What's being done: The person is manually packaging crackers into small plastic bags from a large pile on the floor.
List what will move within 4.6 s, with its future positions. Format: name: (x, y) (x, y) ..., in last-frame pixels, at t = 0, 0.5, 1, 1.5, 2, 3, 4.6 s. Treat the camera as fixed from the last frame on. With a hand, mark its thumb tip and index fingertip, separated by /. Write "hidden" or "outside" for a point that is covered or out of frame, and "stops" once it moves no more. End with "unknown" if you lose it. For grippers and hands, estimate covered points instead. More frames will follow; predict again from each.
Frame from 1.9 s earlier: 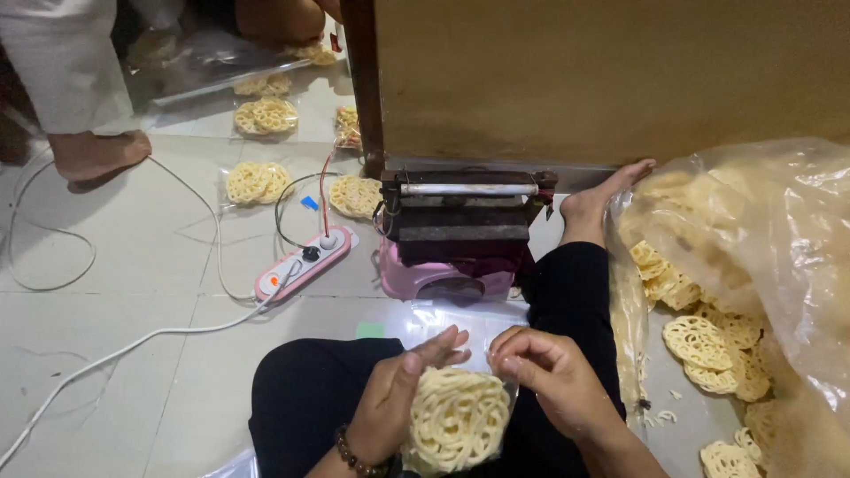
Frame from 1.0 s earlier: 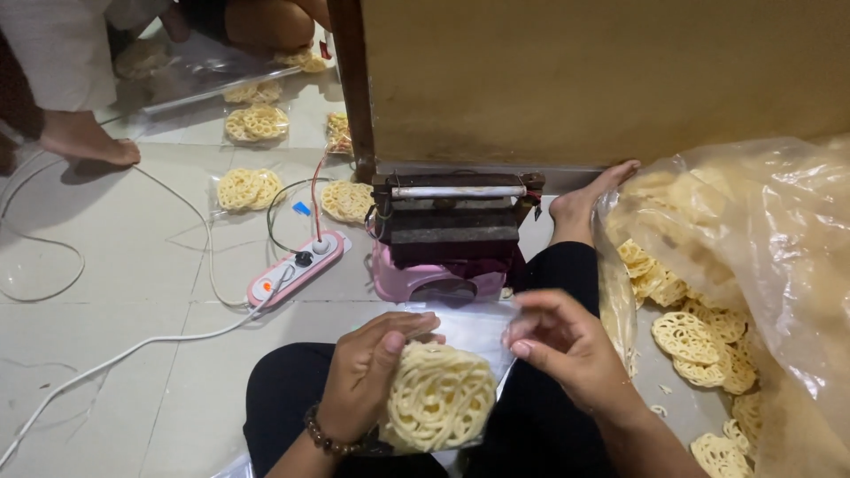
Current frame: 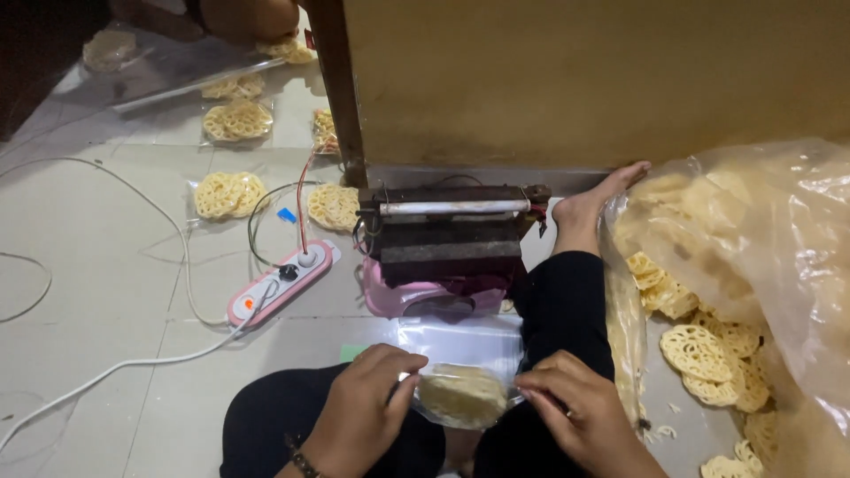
small clear bag of crackers: (462, 394) (459, 284) (461, 280) (453, 302) (445, 426) (401, 462) hidden
left hand: (413, 384)/(420, 367) (413, 231)/(418, 235) (414, 226)/(415, 226) (416, 260)/(418, 267) (429, 410)/(430, 406) (298, 431)/(303, 406) (434, 374)/(427, 335)
right hand: (530, 398)/(517, 385) (506, 230)/(505, 230) (508, 221)/(506, 220) (517, 252)/(512, 242) (445, 401)/(442, 392) outside/(425, 450) (647, 301)/(650, 278)

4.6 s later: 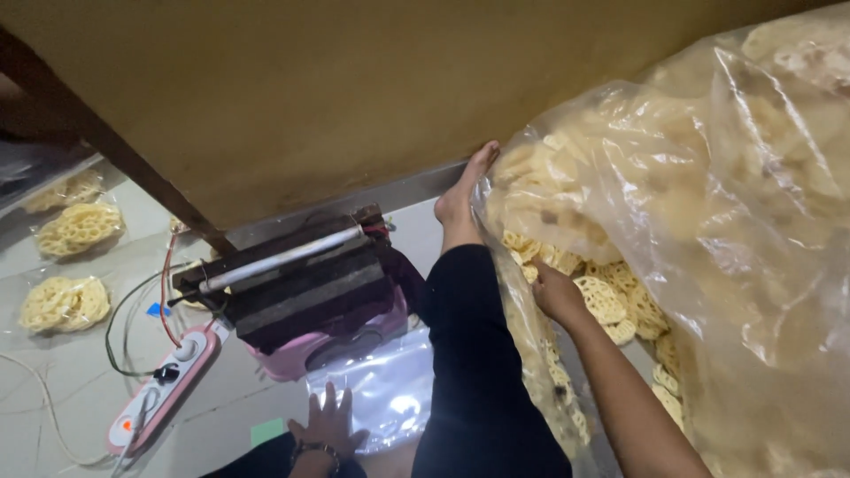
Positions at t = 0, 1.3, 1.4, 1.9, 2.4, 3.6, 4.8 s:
small clear plastic bag: hidden (372, 466) outside outside (406, 477) outside outside
round lattice cracker: hidden hidden hidden (622, 398) (527, 340) outside outside
large clear plastic sack of crackers: (704, 239) (753, 324) (754, 331) (658, 290) stops
left hand: (363, 439)/(347, 396) (375, 458)/(367, 432) outside outside/(419, 465) (334, 476)/(347, 455) outside outside/(345, 467)
right hand: (543, 290)/(542, 265) (688, 388)/(697, 362) (681, 376)/(683, 354) (628, 416)/(655, 395) (549, 369)/(547, 326) outside/(379, 468) (559, 345)/(574, 329)

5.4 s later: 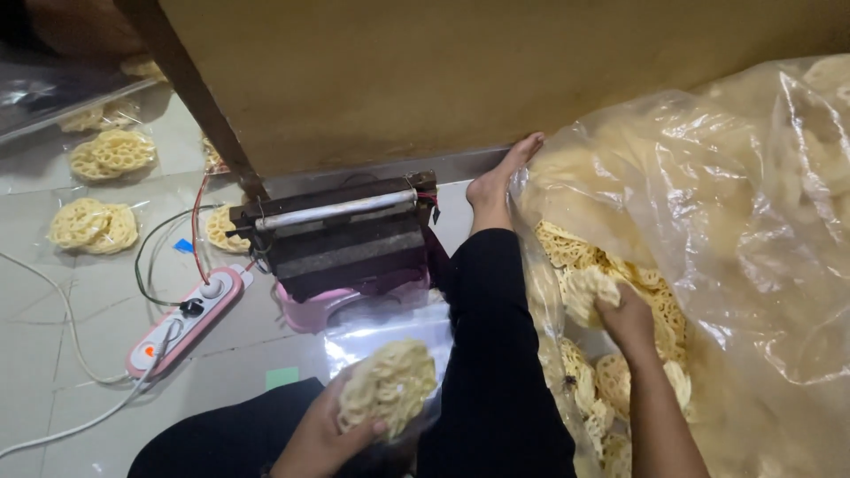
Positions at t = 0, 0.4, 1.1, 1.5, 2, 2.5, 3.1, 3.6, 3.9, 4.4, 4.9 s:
small clear plastic bag: (389, 382) (414, 415) (413, 461) outside outside outside outside outside outside outside outside
round lattice cracker: (386, 388) (408, 421) (407, 468) outside outside outside outside outside outside outside outside
round lattice cracker: (588, 293) (475, 336) (466, 364) (417, 444) (420, 432) (433, 395) (459, 413) (477, 400) (443, 450) (407, 475) outside
left hand: (379, 431)/(369, 368) (388, 465)/(396, 386) outside/(394, 415) outside/(411, 458) outside/(408, 443) (389, 477)/(401, 416) outside/(422, 455) outside/(416, 449) outside/(426, 468) outside/(414, 462) (389, 475)/(414, 459)
right hand: (594, 300)/(610, 286) (505, 341)/(486, 296) (491, 364)/(476, 330) (445, 434)/(433, 417) (449, 437)/(429, 396) (461, 400)/(444, 362) (494, 410)/(469, 380) (509, 400)/(482, 378) (473, 442)/(444, 408) (440, 468)/(409, 424) outside

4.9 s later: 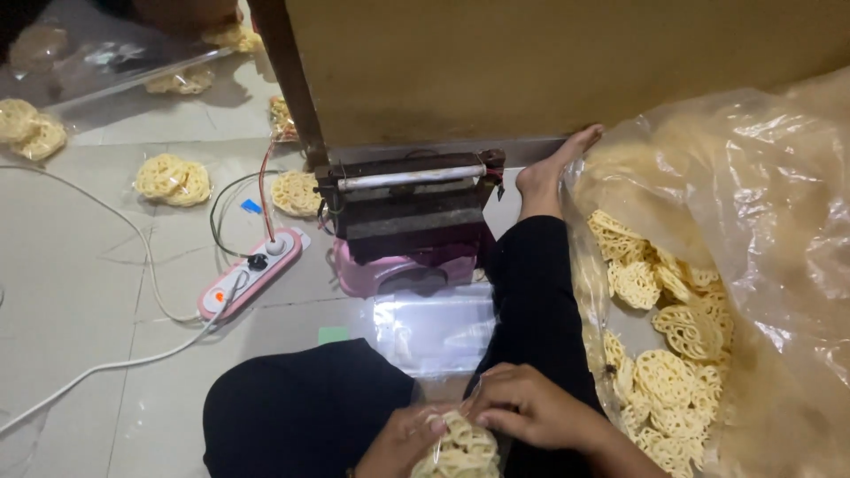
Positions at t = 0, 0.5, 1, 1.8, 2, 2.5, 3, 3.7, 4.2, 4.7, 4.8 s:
small clear plastic bag: (456, 446) (448, 410) (451, 360) (444, 301) (431, 285) (430, 282) (421, 299) (416, 382) (352, 394) (277, 314) (252, 286)
round lattice cracker: (448, 450) (441, 421) (434, 328) (430, 275) (427, 271) (430, 268) (421, 275) (437, 357) hidden hidden hidden
round lattice cracker: (458, 438) (442, 377) (431, 310) (427, 258) (418, 231) (422, 229) (416, 248) (419, 328) hidden hidden hidden
left hand: (440, 424)/(461, 415) (415, 363)/(432, 350) (386, 319)/(384, 318) (381, 257)/(382, 250) (379, 209)/(380, 212) (372, 205)/(373, 205) (380, 236)/(383, 234) (358, 333)/(357, 317) (325, 353)/(337, 335) (396, 338)/(398, 332) (416, 336)/(403, 302)
right hand: (478, 425)/(475, 426) (483, 343)/(472, 337) (490, 310)/(486, 314) (478, 249)/(470, 244) (465, 200)/(463, 200) (464, 193)/(463, 194) (471, 220)/(470, 210) (483, 375)/(470, 314) (438, 383)/(415, 333) (621, 342)/(643, 330) (626, 369)/(661, 348)

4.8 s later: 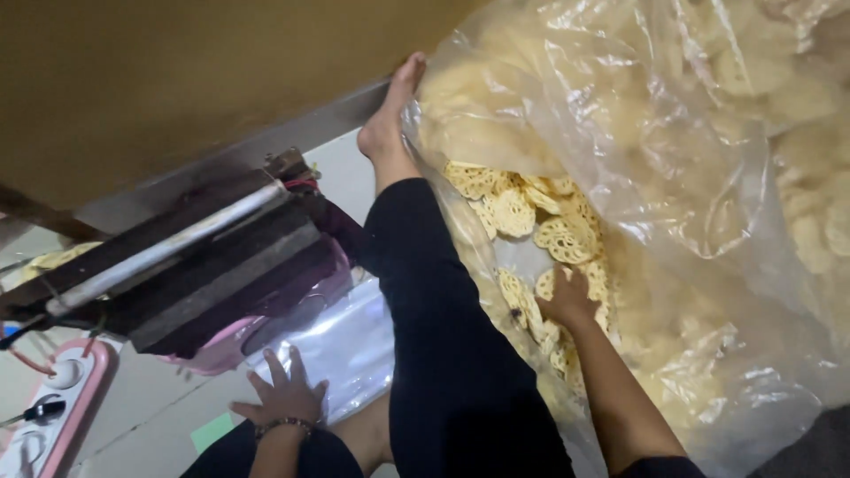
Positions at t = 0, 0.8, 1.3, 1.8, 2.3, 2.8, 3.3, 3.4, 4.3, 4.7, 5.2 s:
small clear plastic bag: (71, 436) outside stops
small clear plastic bag: (325, 352) (337, 455) (292, 430) (289, 463) outside outside outside (312, 464) outside outside outside
pair of round lattice crackers: (568, 285) (543, 232) (367, 371) (395, 340) (396, 417) outside outside outside (380, 437) outside outside
left hand: (322, 381)/(292, 349) (318, 396)/(325, 364) outside/(242, 411) outside/(228, 452) outside/(260, 449) (277, 477)/(280, 425) outside/(321, 439) outside/(293, 426) outside outside/(366, 468) outside/(311, 459)
right hand: (537, 301)/(560, 267) (552, 248)/(554, 245) (411, 389)/(368, 332) (433, 365)/(413, 316) outside/(403, 407) outside outside outside (396, 407)/(378, 363) outside (399, 419)/(392, 414)

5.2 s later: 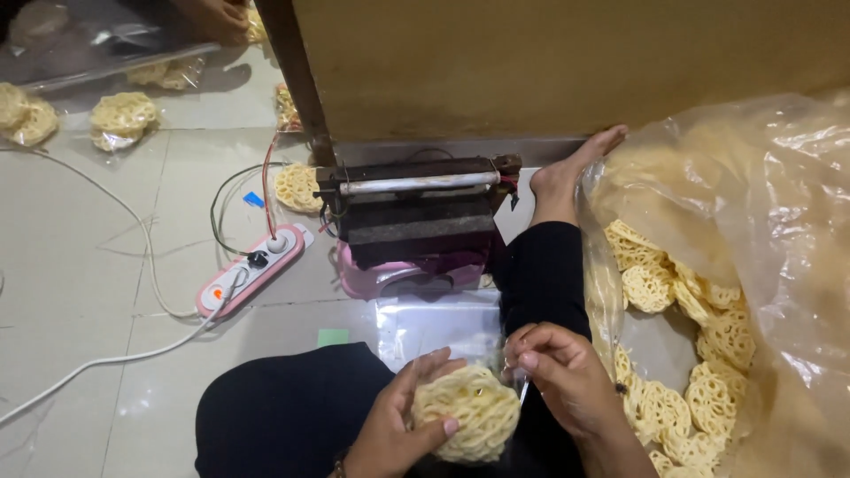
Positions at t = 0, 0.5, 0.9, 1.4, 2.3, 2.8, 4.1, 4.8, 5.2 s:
small clear plastic bag: (469, 412) (465, 393) (460, 363) (440, 348) (431, 264) (429, 278) (455, 442) (178, 44) hidden
pair of round lattice crackers: (466, 413) (460, 402) (457, 362) (439, 345) (429, 268) (428, 281) hidden (178, 44) hidden
left hand: (450, 426)/(446, 354) (422, 377)/(450, 359) (400, 360)/(400, 364) (384, 347)/(393, 327) (375, 208)/(376, 205) (370, 222)/(374, 220) unknown
right hand: (527, 361)/(520, 357) (537, 373)/(537, 367) (538, 367)/(541, 373) (502, 364)/(493, 347) (472, 198)/(469, 199) (477, 213)/(471, 212) (533, 118)/(582, 143) (573, 318)/(567, 299) (664, 340)/(668, 329)

